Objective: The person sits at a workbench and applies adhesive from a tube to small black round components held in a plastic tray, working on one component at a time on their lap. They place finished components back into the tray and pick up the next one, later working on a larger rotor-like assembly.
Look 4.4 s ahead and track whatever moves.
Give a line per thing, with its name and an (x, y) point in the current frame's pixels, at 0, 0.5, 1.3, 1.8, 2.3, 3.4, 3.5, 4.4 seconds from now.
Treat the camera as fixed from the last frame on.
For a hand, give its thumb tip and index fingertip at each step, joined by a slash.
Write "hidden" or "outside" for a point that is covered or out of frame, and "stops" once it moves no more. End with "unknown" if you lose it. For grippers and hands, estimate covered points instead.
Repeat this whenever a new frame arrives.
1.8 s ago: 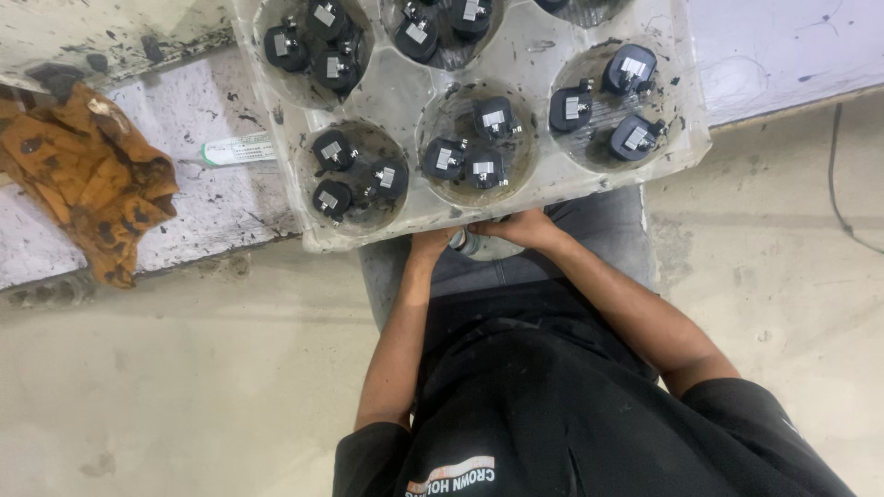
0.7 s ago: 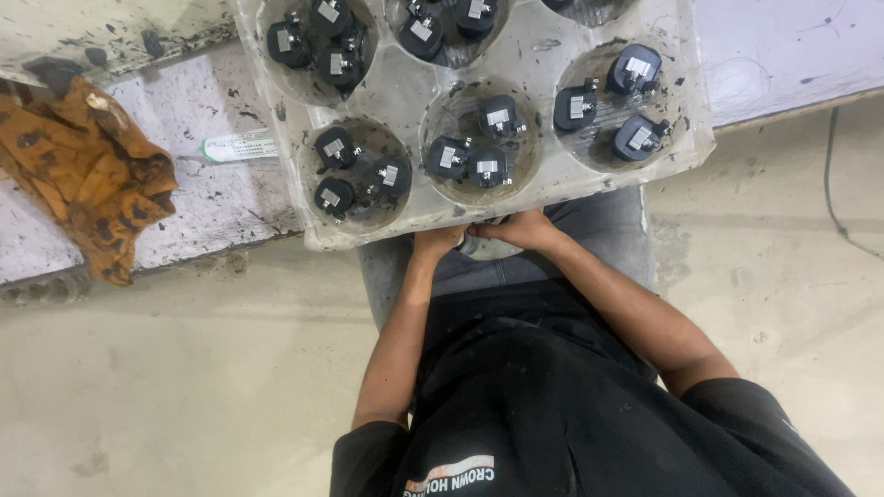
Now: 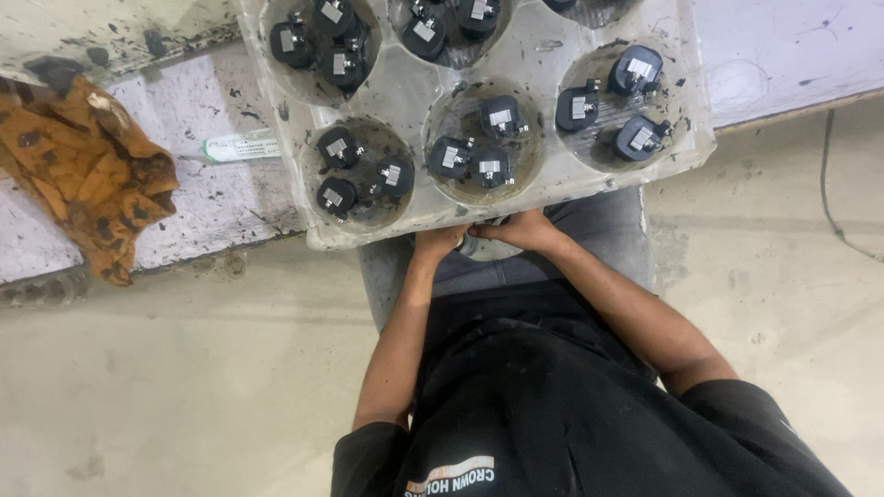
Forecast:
left hand: (476, 214)/(468, 194) (477, 214)/(466, 193) (474, 212)/(464, 193) (473, 212)/(458, 190) (467, 205)/(455, 185) (471, 211)/(454, 184) (472, 211)/(456, 184) (479, 250)/(474, 243)

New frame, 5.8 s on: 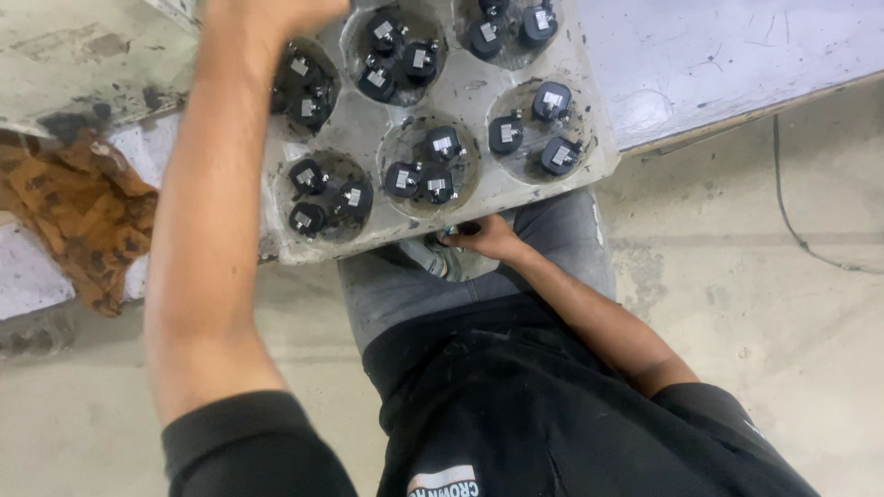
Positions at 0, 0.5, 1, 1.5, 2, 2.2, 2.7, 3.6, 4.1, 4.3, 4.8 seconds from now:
blue and white adhesive tube: (452, 231) (448, 235) (452, 235) (455, 235) (479, 285) (499, 285) (476, 304) (466, 321) stops
clear plastic tray of components: hidden (391, 52) (411, 116) (388, 158) stops
black round component with label: hidden (267, 102) (316, 226) (313, 231) (309, 237) (292, 229) (368, 324) (373, 324) (380, 319) (380, 319) (393, 310)
black round component with label: hidden (261, 55) (295, 196) hidden hidden hidden (287, 195) stops
black round component with label: hidden (293, 61) (337, 187) (340, 194) stops
right hand: (446, 240)/(449, 224) (453, 236)/(456, 218) (451, 227)/(449, 211) (460, 242)/(461, 231) (490, 291)/(482, 265) (506, 297)/(507, 265) (489, 309)/(505, 296) (472, 321)/(496, 331) (480, 319)/(503, 337) stops

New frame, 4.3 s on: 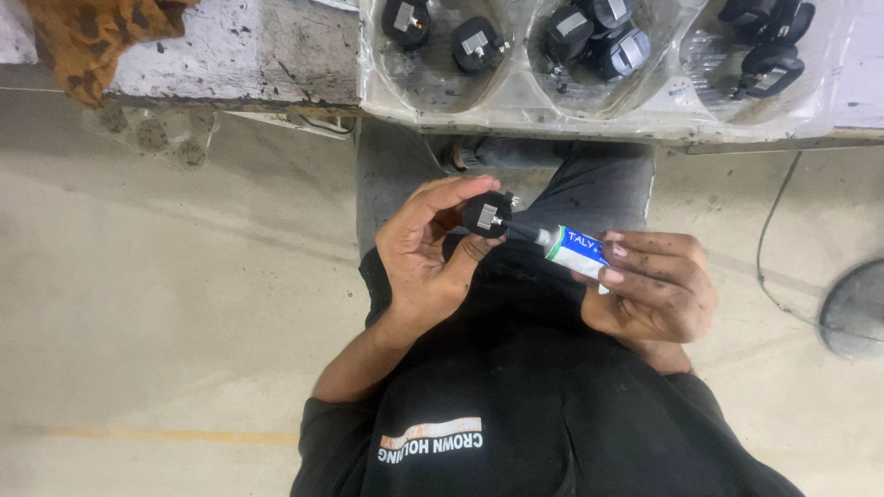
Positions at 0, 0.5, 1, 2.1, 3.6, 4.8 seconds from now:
blue and white adhesive tube: (575, 251) (570, 254) (587, 244) (640, 234) (624, 200) (584, 266)
black round component with label: (486, 214) (491, 211) (500, 218) (470, 194) (434, 89) (434, 89)
black round component with label: (405, 21) (405, 21) (405, 21) (405, 21) outside (498, 226)
left hand: (496, 228)/(485, 182) (507, 232)/(487, 177) (494, 246)/(502, 197) (482, 210)/(460, 153) (387, 37)/outside (506, 239)/(503, 186)
right hand: (582, 250)/(615, 277) (583, 255)/(606, 279) (593, 243)/(627, 263) (646, 245)/(688, 249) (628, 221)/(651, 197) (588, 276)/(619, 291)

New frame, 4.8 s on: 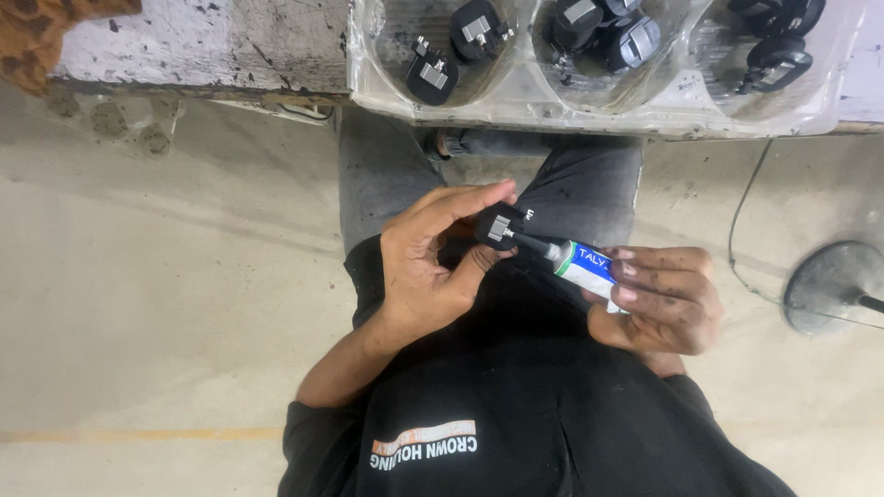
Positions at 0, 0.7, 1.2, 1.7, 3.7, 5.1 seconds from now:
blue and white adhesive tube: (586, 266) (585, 266) (601, 260) (595, 258) (660, 246) (596, 273)
black round component with label: (500, 226) (497, 219) (517, 232) (515, 232) hidden hidden
black round component with label: (477, 29) (477, 29) (477, 29) (477, 29) (515, 26) (511, 228)
left hand: (508, 241)/(509, 187) (509, 239)/(501, 178) (514, 258)/(520, 201) (501, 257)/(520, 207) (510, 59)/outside (524, 242)/(521, 192)
right hand: (589, 276)/(623, 292) (592, 273)/(621, 289) (599, 274)/(641, 280) (589, 271)/(630, 280) (668, 266)/(716, 237) (598, 290)/(632, 293)

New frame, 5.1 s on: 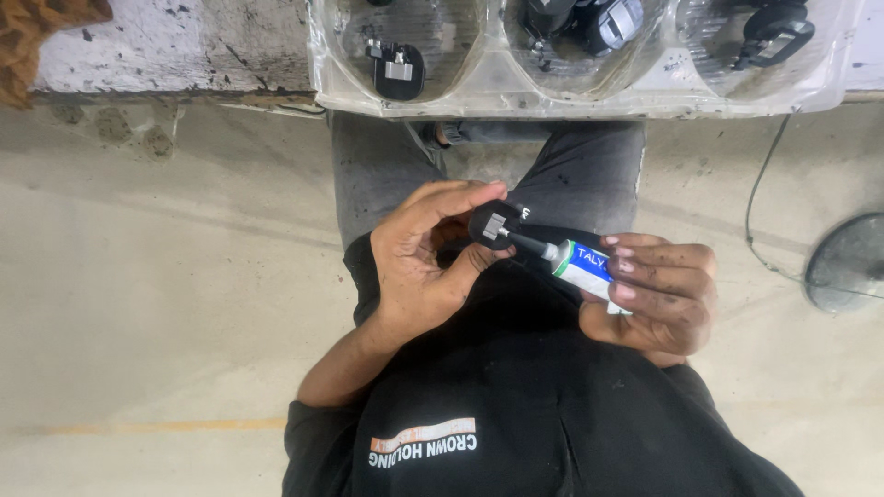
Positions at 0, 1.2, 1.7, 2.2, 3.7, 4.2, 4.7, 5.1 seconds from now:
blue and white adhesive tube: (584, 268) (604, 258) (583, 253) (577, 242) (623, 223) (605, 262) (584, 266) (583, 265)
black round component with label: (495, 225) (509, 227) (503, 230) (488, 226) (446, 21) stops
black round component with label: hidden hidden hidden hidden hidden (484, 205) (490, 219) (497, 218)
left hand: (505, 241)/(497, 190) (507, 252)/(508, 199) (496, 254)/(509, 203) (474, 247)/(500, 202) unknown
right hand: (587, 285)/(621, 289) (611, 271)/(648, 277) (589, 269)/(622, 277) (587, 253)/(619, 263) (640, 232)/(666, 212) (617, 276)/(660, 275) (590, 275)/(622, 291) (592, 281)/(623, 290)

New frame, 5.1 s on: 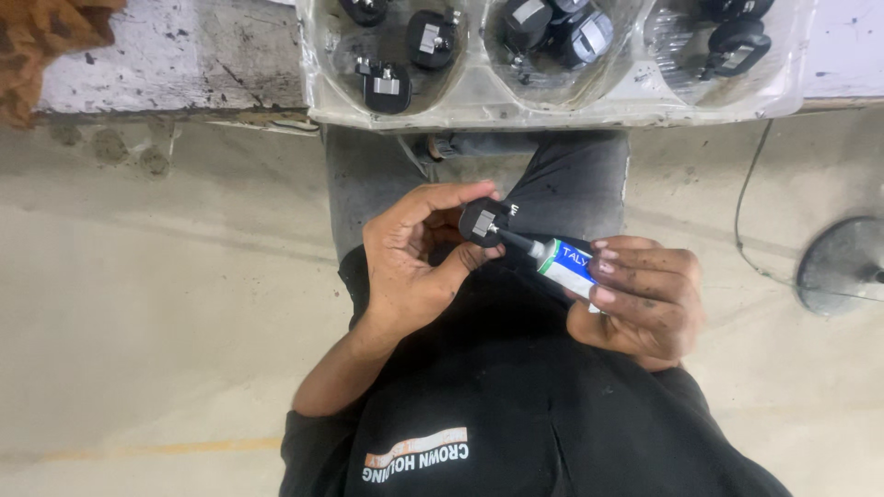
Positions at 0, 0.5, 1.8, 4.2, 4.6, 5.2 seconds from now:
blue and white adhesive tube: (568, 266) (573, 267) (578, 249) (615, 222) (636, 214) (567, 233)
black round component with label: (483, 222) (484, 218) (506, 231) hidden hidden hidden
left hand: (493, 241)/(488, 188) (497, 238)/(487, 184) (494, 248)/(508, 202) unknown
right hand: (578, 282)/(606, 289) (575, 283)/(606, 293) (590, 255)/(614, 266) (615, 229)/(658, 236) (648, 222)/(686, 222) (572, 243)/(601, 226)

